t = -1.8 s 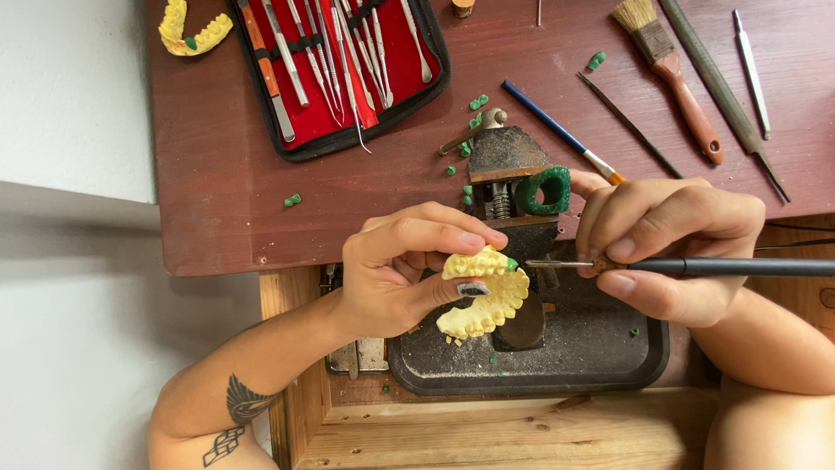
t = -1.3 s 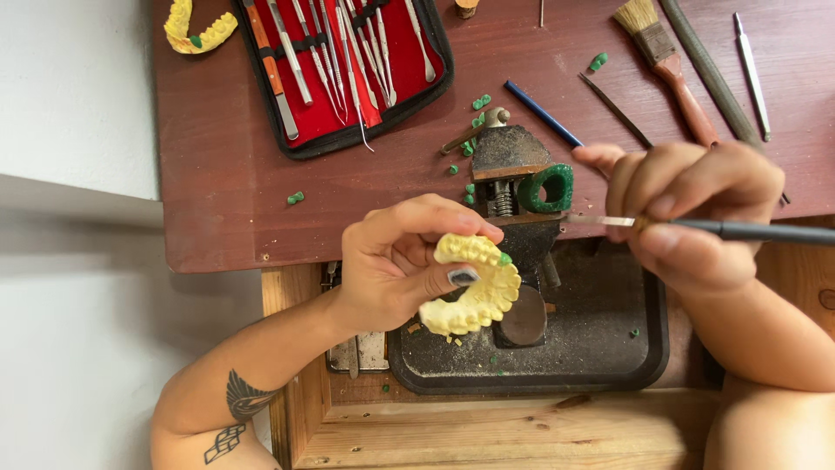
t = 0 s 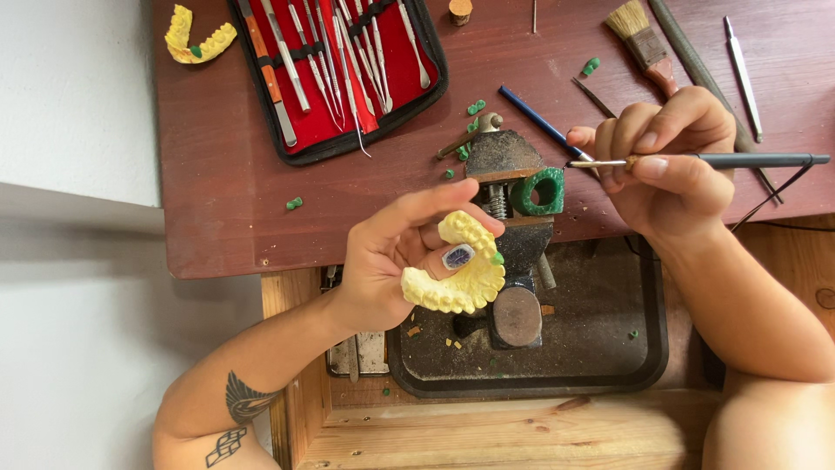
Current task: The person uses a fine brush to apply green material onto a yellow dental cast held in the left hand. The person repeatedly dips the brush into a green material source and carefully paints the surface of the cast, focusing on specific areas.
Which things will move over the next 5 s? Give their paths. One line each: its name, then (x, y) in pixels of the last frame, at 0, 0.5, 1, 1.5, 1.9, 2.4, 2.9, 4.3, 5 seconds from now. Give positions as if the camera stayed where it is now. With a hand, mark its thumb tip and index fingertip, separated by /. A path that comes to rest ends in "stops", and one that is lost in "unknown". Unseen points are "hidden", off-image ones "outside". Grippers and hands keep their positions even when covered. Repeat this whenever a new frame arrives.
yellow dental cast: (470, 277) (467, 280) (469, 293) (473, 296) (474, 293) (476, 296) (476, 298) (477, 294) (488, 299)
black electric wax pen with metal tip: (698, 161) (699, 161) (696, 163) (697, 162) (701, 162) (702, 163) (700, 163) (702, 275) (668, 282)
left hand: (452, 269)/(466, 187) (456, 263)/(473, 203) (453, 275)/(470, 218) (461, 275)/(473, 222) (456, 273)/(474, 218) (458, 275)/(477, 222) (457, 278)/(476, 223) (464, 276)/(472, 221) (464, 286)/(469, 231)
right hand: (640, 166)/(653, 152) (643, 169)/(652, 151) (643, 169)/(651, 151) (641, 167)/(653, 153) (641, 168)/(653, 153) (641, 168)/(653, 153) (642, 168)/(652, 153) (633, 282)/(650, 261) (603, 285)/(622, 274)

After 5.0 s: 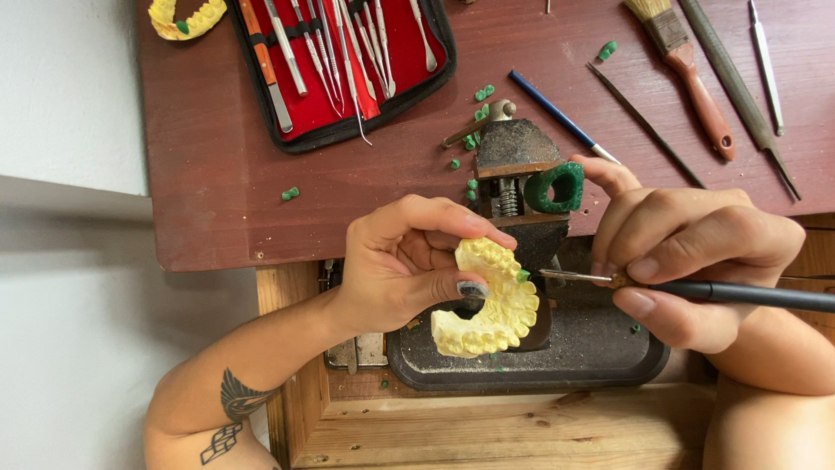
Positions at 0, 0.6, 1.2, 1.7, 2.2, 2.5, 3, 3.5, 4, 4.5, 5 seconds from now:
left hand: (474, 289)/(480, 229) (477, 284)/(480, 229) (474, 283)/(480, 229) (472, 279)/(478, 225) (467, 272)/(480, 222) stops

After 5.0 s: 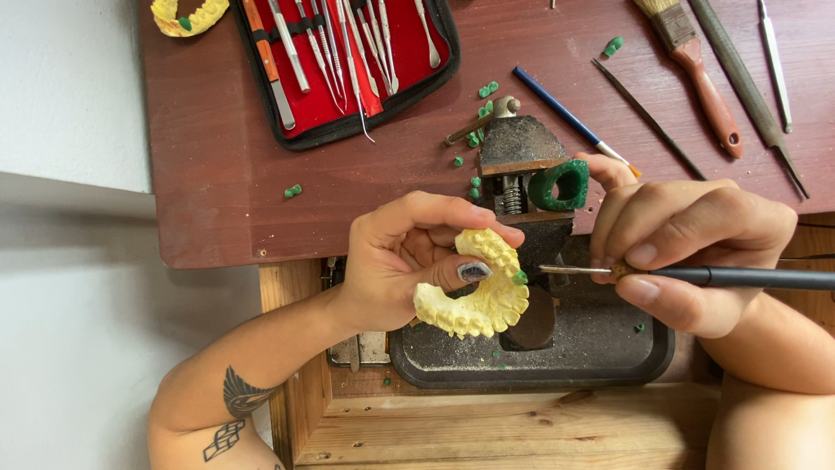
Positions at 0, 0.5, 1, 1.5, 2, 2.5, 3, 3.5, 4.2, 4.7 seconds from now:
yellow dental cast: (489, 294) (490, 295) (489, 295) (478, 293) (488, 298) (507, 305) (509, 310) (513, 310) (520, 308) (524, 306)
black electric wax pen with metal tip: (698, 275) (701, 278) (743, 214) (735, 168) stops
left hand: (470, 271)/(485, 221) (468, 268)/(483, 221) (471, 272)/(480, 216) (452, 268)/(464, 221) (475, 289)/(481, 228) (483, 303)/(482, 254) (492, 315)/(484, 256) (493, 321)/(481, 262) (508, 326)/(479, 295) (491, 323)/(475, 296)
right hand: (624, 282)/(648, 266) (627, 289)/(645, 273) (691, 227)/(720, 193) (682, 176)/(695, 153) stops

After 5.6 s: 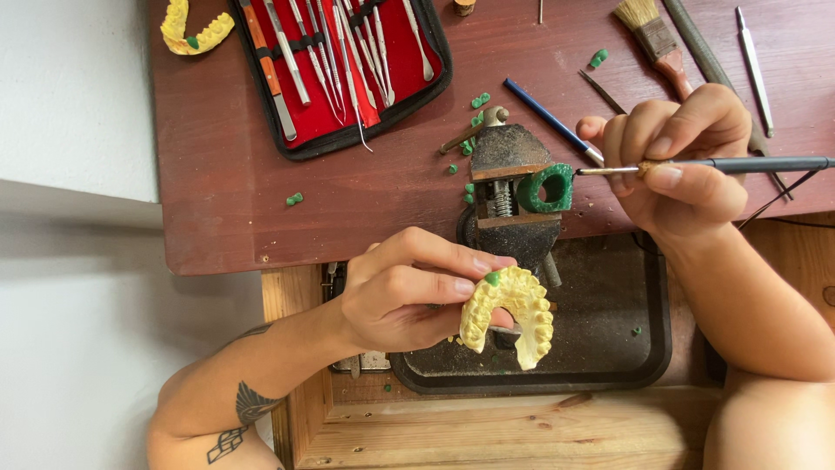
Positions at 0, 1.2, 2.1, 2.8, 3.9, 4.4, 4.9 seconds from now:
black electric wax pen with metal tip: (707, 166) (667, 312) (647, 314) stops
right hand: (655, 176)/(667, 155) (592, 313)/(616, 293) (573, 314)/(598, 302) stops

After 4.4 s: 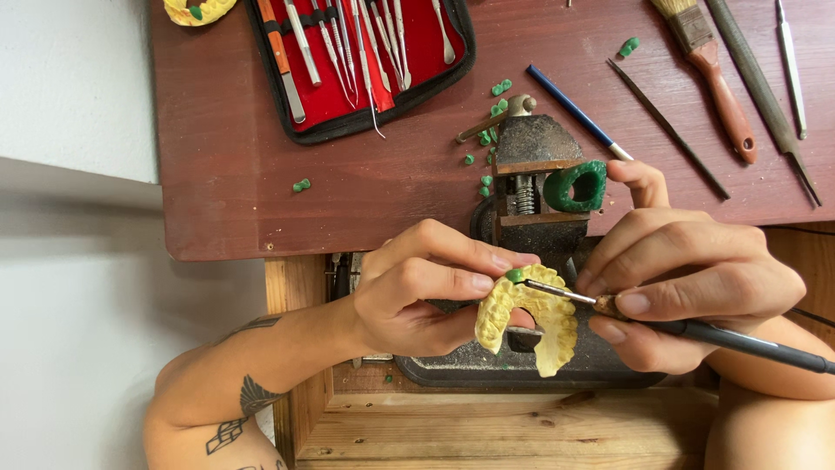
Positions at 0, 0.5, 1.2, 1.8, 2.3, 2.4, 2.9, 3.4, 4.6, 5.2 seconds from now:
yellow dental cast: (532, 299) (531, 299) (532, 301) (532, 300) (529, 302) (524, 305) (516, 303) (508, 295) stops
black electric wax pen with metal tip: (684, 326) (685, 327) (685, 325) (687, 325) (703, 311) (731, 280) (756, 180) (752, 170) stops
left hand: (518, 321)/(486, 286) (516, 321)/(484, 286) (520, 326)/(484, 288) (520, 321)/(484, 286) (522, 327)/(482, 283) (514, 319)/(480, 268) (495, 301)/(484, 242) (485, 290)/(492, 218) (484, 279)/(479, 216) (479, 278)/(484, 218)
right hand: (597, 319)/(631, 312) (601, 320)/(633, 311) (601, 321)/(635, 307) (601, 319)/(634, 306) (630, 309)/(655, 299) (672, 285)/(706, 266) (714, 185)/(731, 158) (698, 177)/(716, 153) stops

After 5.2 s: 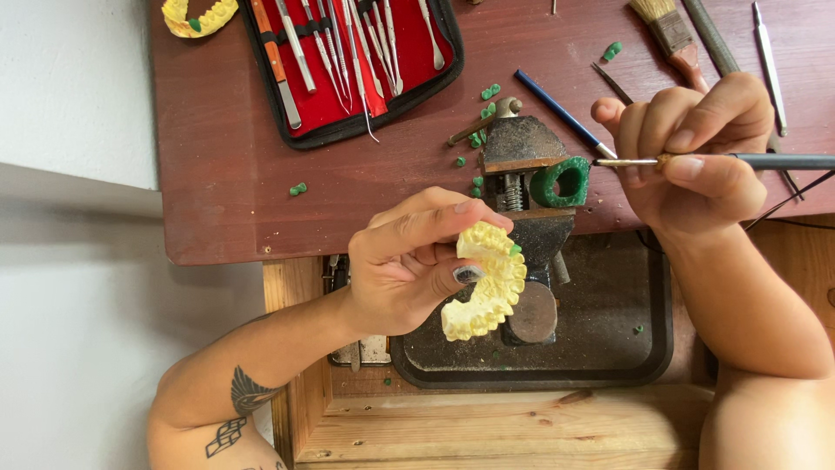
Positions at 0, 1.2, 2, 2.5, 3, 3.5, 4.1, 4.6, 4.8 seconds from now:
yellow dental cast: (493, 283) (495, 283) (495, 285) (495, 285) (498, 288) (507, 292) stops
black electric wax pen with metal tip: (727, 162) (732, 161) (732, 162) (733, 162) (718, 254) (689, 271) (681, 274) stops
left hand: (471, 270)/(474, 211) (473, 269)/(479, 209) (473, 270)/(479, 211) (473, 269)/(480, 212) (479, 272)/(482, 215) (490, 281)/(484, 233) (487, 284)/(485, 245) stops
right hand: (674, 167)/(691, 147) (677, 166)/(693, 146) (674, 167)/(690, 147) (676, 166)/(692, 147) (662, 259)/(682, 241) (617, 273)/(639, 257) stops

